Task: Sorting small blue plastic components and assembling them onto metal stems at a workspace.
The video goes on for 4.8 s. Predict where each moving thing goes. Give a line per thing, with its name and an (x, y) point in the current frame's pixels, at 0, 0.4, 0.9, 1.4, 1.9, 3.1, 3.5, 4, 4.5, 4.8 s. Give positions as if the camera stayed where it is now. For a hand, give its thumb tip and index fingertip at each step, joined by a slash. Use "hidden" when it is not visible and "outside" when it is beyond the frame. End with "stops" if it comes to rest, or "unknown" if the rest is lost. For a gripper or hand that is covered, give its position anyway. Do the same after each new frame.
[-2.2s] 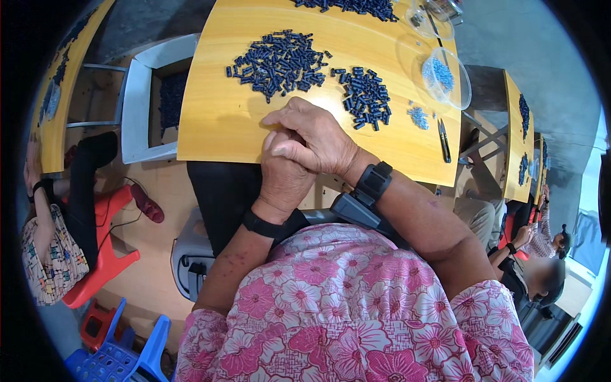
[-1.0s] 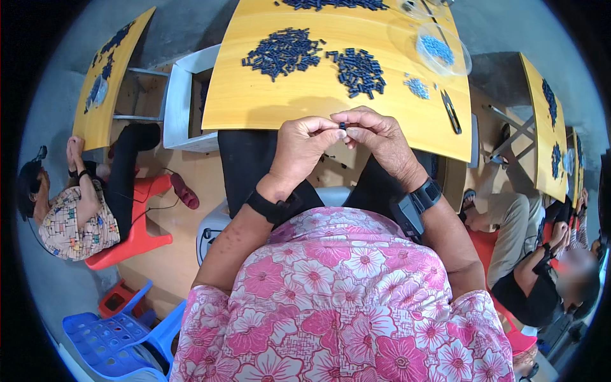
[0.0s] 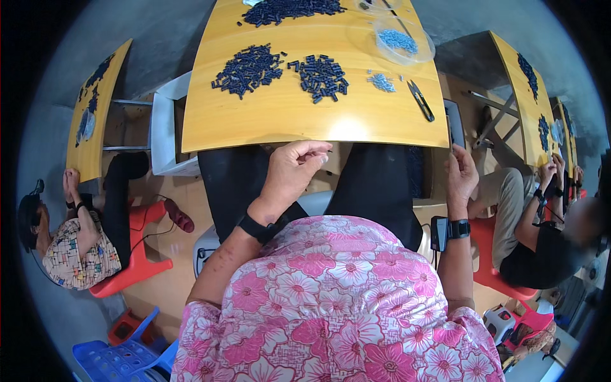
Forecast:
dark blue plastic sleeve: (334, 98) (334, 98) (336, 100) (339, 125) (338, 148) (334, 151) stops
left hand: (322, 158)/(327, 148) (315, 155)/(320, 146) (309, 153)/(315, 145) (319, 151)/(323, 138) (329, 157)/(331, 150) (331, 156)/(332, 156) stops
right hand: (450, 157)/(452, 148) (351, 108)/(351, 101) (340, 103)/(344, 101) (342, 131)/(342, 121) (341, 154)/(341, 143) (373, 124)/(371, 117) (397, 101)/(398, 95) (395, 102)/(394, 96) (391, 101)/(395, 99) (388, 100)/(392, 99)

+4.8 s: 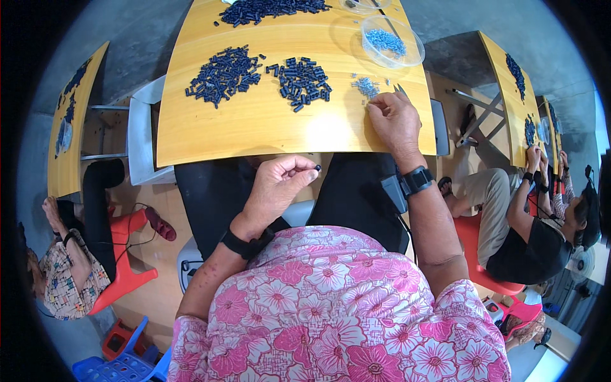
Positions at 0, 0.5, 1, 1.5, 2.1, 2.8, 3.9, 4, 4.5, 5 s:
dark blue plastic sleeve: (318, 168) (318, 168) (316, 167) (316, 167) (310, 168) (307, 168) (299, 164) (297, 162) (278, 148) (261, 135)
right hand: (373, 105)/(378, 104) (366, 102)/(360, 91) (357, 102)/(351, 97) (361, 105)/(359, 102) (320, 167)/(315, 158) (322, 174)/(317, 167) (310, 169)/(298, 162) (308, 169)/(296, 161) (295, 154)/(283, 146) (255, 95)/(257, 95)

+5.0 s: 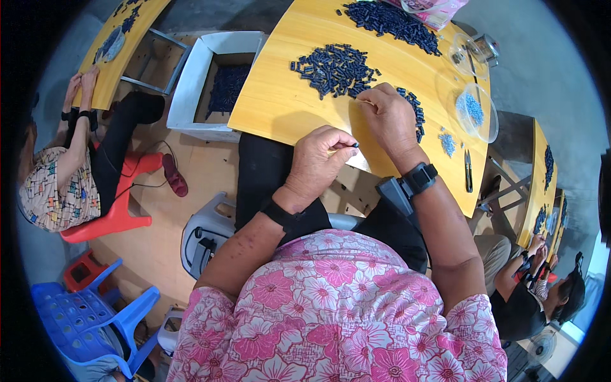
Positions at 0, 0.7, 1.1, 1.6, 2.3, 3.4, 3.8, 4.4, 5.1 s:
dark blue plastic stem piece: hidden (355, 107) (357, 116) (357, 122) (365, 140) (362, 139) (361, 139) (360, 141) (356, 143)
right hand: (364, 106)/(363, 105) (361, 109)/(362, 105) (363, 125)/(365, 115) (361, 126)/(360, 120) (370, 141)/(361, 138) (365, 142)/(359, 137) (366, 141)/(361, 137) (365, 144)/(362, 140) (358, 150)/(360, 141)

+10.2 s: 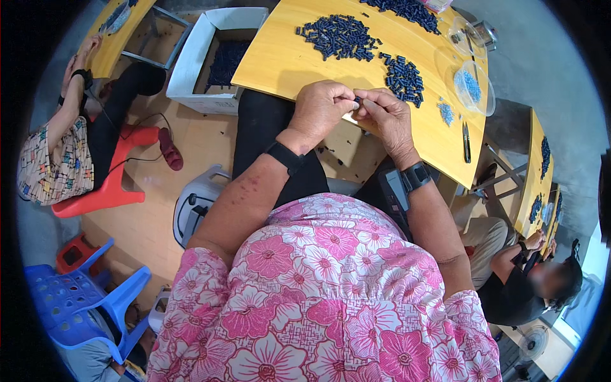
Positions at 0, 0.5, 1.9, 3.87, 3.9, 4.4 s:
left hand: (352, 104)/(350, 100) (359, 109)/(360, 106) (359, 109)/(356, 104) (360, 111)/(356, 108) (361, 111)/(357, 109) (386, 139)/(385, 142)
right hand: (363, 105)/(356, 94) (373, 108)/(368, 103) (336, 70)/(333, 67) (375, 80)/(361, 78) (380, 87)/(366, 83) (399, 140)/(390, 133)

